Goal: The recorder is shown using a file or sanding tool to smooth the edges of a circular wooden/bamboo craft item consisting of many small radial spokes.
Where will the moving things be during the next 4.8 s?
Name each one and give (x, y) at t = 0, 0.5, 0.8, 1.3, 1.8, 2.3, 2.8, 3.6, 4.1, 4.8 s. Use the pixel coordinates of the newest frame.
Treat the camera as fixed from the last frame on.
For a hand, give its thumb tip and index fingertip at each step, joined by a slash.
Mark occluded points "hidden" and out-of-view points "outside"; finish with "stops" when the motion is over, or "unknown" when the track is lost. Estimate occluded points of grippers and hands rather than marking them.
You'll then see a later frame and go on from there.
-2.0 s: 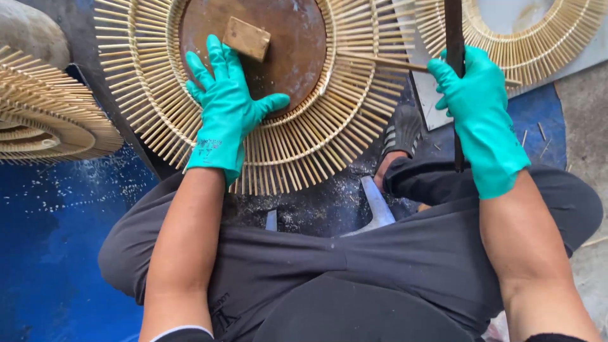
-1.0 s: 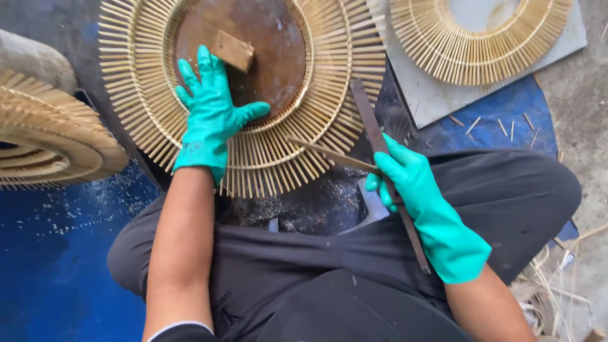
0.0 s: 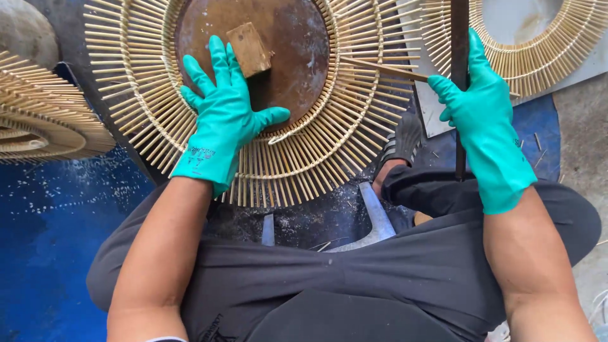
long dark metal file: (460, 71) (464, 81) (481, 81) (472, 76) (478, 87) (522, 161) (476, 172) (528, 111) (467, 85) (497, 140)
thin bamboo stick: (426, 78) (429, 82) (445, 80) (438, 71) (444, 79) (409, 134) (359, 158) (440, 104) (429, 85) (406, 156)
left hand: (289, 119)/(221, 44) (285, 117)/(219, 37) (277, 121)/(225, 35) (283, 111)/(224, 34) (277, 105)/(225, 26) (278, 98)/(204, 33) (279, 100)/(228, 38) (276, 114)/(223, 35) (281, 101)/(208, 28) (276, 99)/(213, 29)
right hand: (431, 82)/(470, 29) (434, 86)/(467, 32) (451, 84)/(482, 34) (446, 74)/(473, 29) (450, 77)/(466, 74) (460, 126)/(461, 97) (390, 147)/(383, 130) (456, 109)/(462, 92) (440, 83)/(446, 90) (449, 118)/(438, 109)

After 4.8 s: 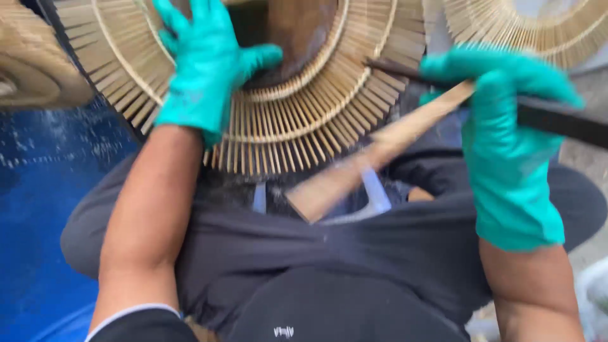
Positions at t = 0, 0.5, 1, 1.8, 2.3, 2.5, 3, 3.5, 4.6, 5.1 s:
spoked bamboo ring: (261, 119) (261, 126) (261, 135) (256, 124) (260, 121) (255, 118) (259, 124) (252, 122) (258, 127) (263, 133)
small wooden block: (244, 1) (245, 2) (245, 6) (244, 5) outside (247, 0) outside outside (250, 16) (251, 8)
long dark metal file: (523, 111) (497, 131) (539, 80) (577, 83) (522, 115) (502, 106) (555, 84) (480, 56) (514, 131) (522, 110)
thin bamboo stick: (413, 128) (368, 117) (449, 70) (484, 74) (393, 86) (394, 101) (422, 71) (439, 53) (381, 127) (388, 105)
left hand: (272, 66)/outside (274, 64)/outside (269, 72)/outside (265, 67)/outside (264, 67)/outside (265, 68)/outside (251, 78)/outside (272, 81)/outside (269, 68)/outside (265, 78)/outside
right hand: (469, 83)/(455, 74) (410, 98)/(405, 88) (477, 67)/(481, 59) (501, 66)/(495, 66) (432, 82)/(433, 72) (440, 89)/(436, 78) (463, 72)/(464, 60) (450, 52)/(457, 58) (426, 88)/(419, 87) (433, 85)/(432, 77)

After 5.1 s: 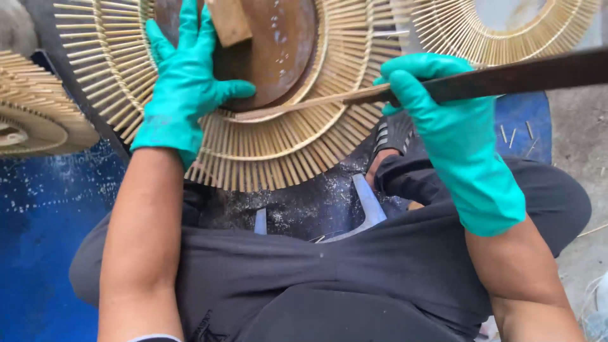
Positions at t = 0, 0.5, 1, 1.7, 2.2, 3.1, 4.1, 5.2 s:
spoked bamboo ring: (252, 138) (240, 134) (242, 133) (245, 135) (248, 138) (243, 141) (253, 136) (248, 137)
small wooden block: (229, 21) (224, 26) (227, 26) (224, 30) (230, 26) (226, 27) (236, 33) (236, 23)
long dark metal file: (485, 83) (449, 56) (463, 59) (455, 52) (481, 47) (479, 49) (499, 100) (467, 104)
thin bamboo stick: (361, 94) (413, 56) (422, 61) (420, 52) (442, 48) (441, 48) (451, 73) (432, 93)
left hand: (249, 85)/outside (258, 84)/(198, 4) (251, 79)/outside (256, 77)/outside (249, 86)/(207, 5) (244, 91)/(207, 5) (254, 77)/(206, 9) (270, 73)/(199, 3)
right hand: (400, 70)/(398, 63) (427, 51)/(434, 56) (434, 51)/(442, 58) (429, 45)/(437, 51) (451, 41)/(456, 46) (451, 41)/(458, 46) (470, 77)/(465, 80) (444, 92)/(444, 101)

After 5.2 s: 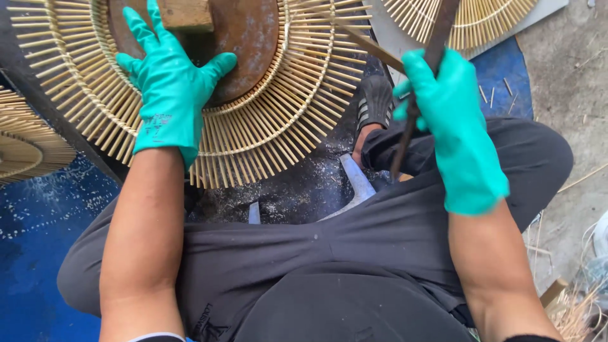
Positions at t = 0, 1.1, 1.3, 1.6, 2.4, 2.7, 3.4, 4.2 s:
spoked bamboo ring: (219, 133) (220, 137) (221, 140) (216, 135) (223, 135) (221, 135) (228, 146) (222, 140)
round brown turntable disc: (194, 30) (187, 32) (189, 39) (186, 39) (185, 38) (187, 41) (196, 43) (190, 39)
small wooden block: (186, 14) (178, 18) (180, 25) (180, 25) (182, 24) (183, 27) (189, 32) (183, 24)
long dark metal file: (429, 68) (435, 28) (413, 32) (415, 33) (421, 94) (406, 91) (447, 71) (438, 26)
thin bamboo stick: (394, 63) (399, 36) (381, 42) (385, 39) (322, 107) (323, 109) (341, 91) (387, 45)
left hand: (231, 64)/outside (223, 74)/(141, 7) (225, 75)/(142, 6) (222, 72)/(136, 8) (218, 77)/(150, 10) (220, 80)/(149, 10) (215, 96)/(161, 10) (221, 85)/(150, 6)
right hand: (405, 59)/(407, 69) (408, 27)/(419, 31) (387, 34)/(401, 40) (393, 29)/(407, 36) (344, 70)/(338, 67) (336, 84)/(326, 84) (373, 68)/(369, 66) (397, 30)/(404, 35)

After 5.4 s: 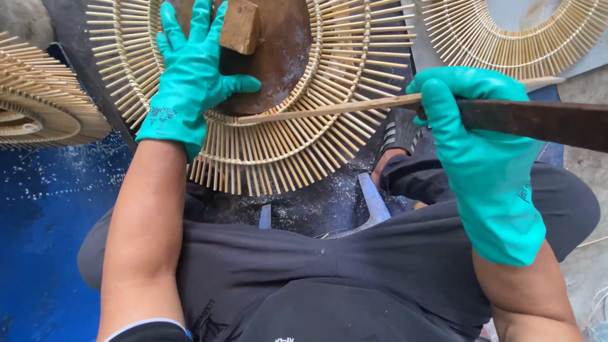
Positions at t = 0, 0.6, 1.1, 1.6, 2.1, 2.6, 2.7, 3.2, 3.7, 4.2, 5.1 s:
round brown turntable disc: (237, 43) (239, 50) (233, 53) (235, 46) (240, 47) (237, 47) (237, 46) (234, 50) (243, 54) (235, 46) (239, 46)
small wooden block: (239, 26) (241, 36) (226, 35) (228, 28) (236, 30) (232, 33) (232, 32) (226, 33) (235, 35) (228, 30) (232, 32)
long dark metal file: (523, 118) (476, 107) (507, 92) (497, 130) (505, 50) (450, 62) (452, 64) (464, 101) (492, 68) (448, 63) (459, 88)
thin bamboo stick: (399, 101) (386, 97) (431, 76) (348, 113) (441, 55) (414, 67) (414, 71) (352, 107) (418, 68) (414, 66) (352, 100)
left hand: (256, 89)/(220, 5) (129, 82)/(82, 92) (200, 84)/(129, 38) (271, 94)/(191, 21) (259, 105)/(204, 32) (267, 100)/(199, 24) (264, 99)/(199, 22) (259, 89)/(191, 16) (256, 98)/(201, 25) (263, 91)/(197, 17) (262, 92)/(193, 16)
right hand: (423, 88)/(423, 85) (420, 87)/(421, 86) (460, 65)/(463, 66) (379, 96)/(376, 88) (455, 51)/(461, 51) (421, 63)/(429, 70) (424, 66)/(432, 71) (376, 80)/(373, 79) (440, 64)/(443, 59) (421, 59)/(430, 66) (400, 66)/(402, 69)

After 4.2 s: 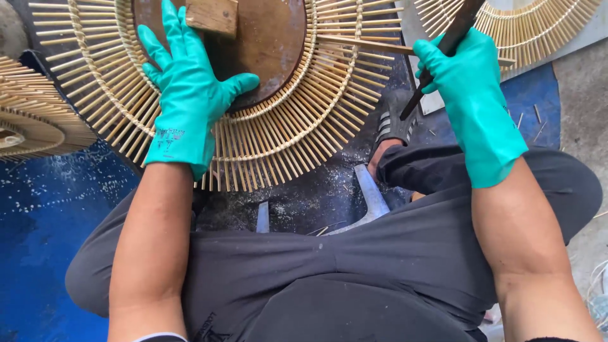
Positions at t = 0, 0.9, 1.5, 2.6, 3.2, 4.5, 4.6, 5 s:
spoked bamboo ring: (237, 139) (248, 135) (234, 134) (250, 134) (240, 137) (245, 139) (249, 140) (251, 139)
round brown turntable disc: (220, 34) (225, 34) (216, 26) (231, 30) (225, 28) (232, 33) stops
small wooden block: (212, 16) (216, 18) (211, 11) (224, 14) (219, 13) (221, 21) stops
long dark metal file: (448, 46) (470, 72) (460, 38) (498, 46) (458, 40) (466, 44) (457, 49) (459, 47)
thin bamboo stick: (412, 50) (352, 90) (418, 48) (415, 41) (418, 51) (437, 38) (429, 40) (430, 45)
left hand: (254, 82)/(177, 3) (252, 84)/(172, 2) (255, 86)/(185, 2) (244, 91)/(195, 2) (251, 86)/(186, 2) (253, 90)/(189, 1) stops
right hand: (420, 42)/(429, 49) (406, 49)/(407, 54) (430, 36)/(438, 42) (444, 31)/(440, 33) (429, 39)/(435, 46) (450, 25)/(455, 33) (441, 28)/(447, 31) (438, 33)/(445, 40)

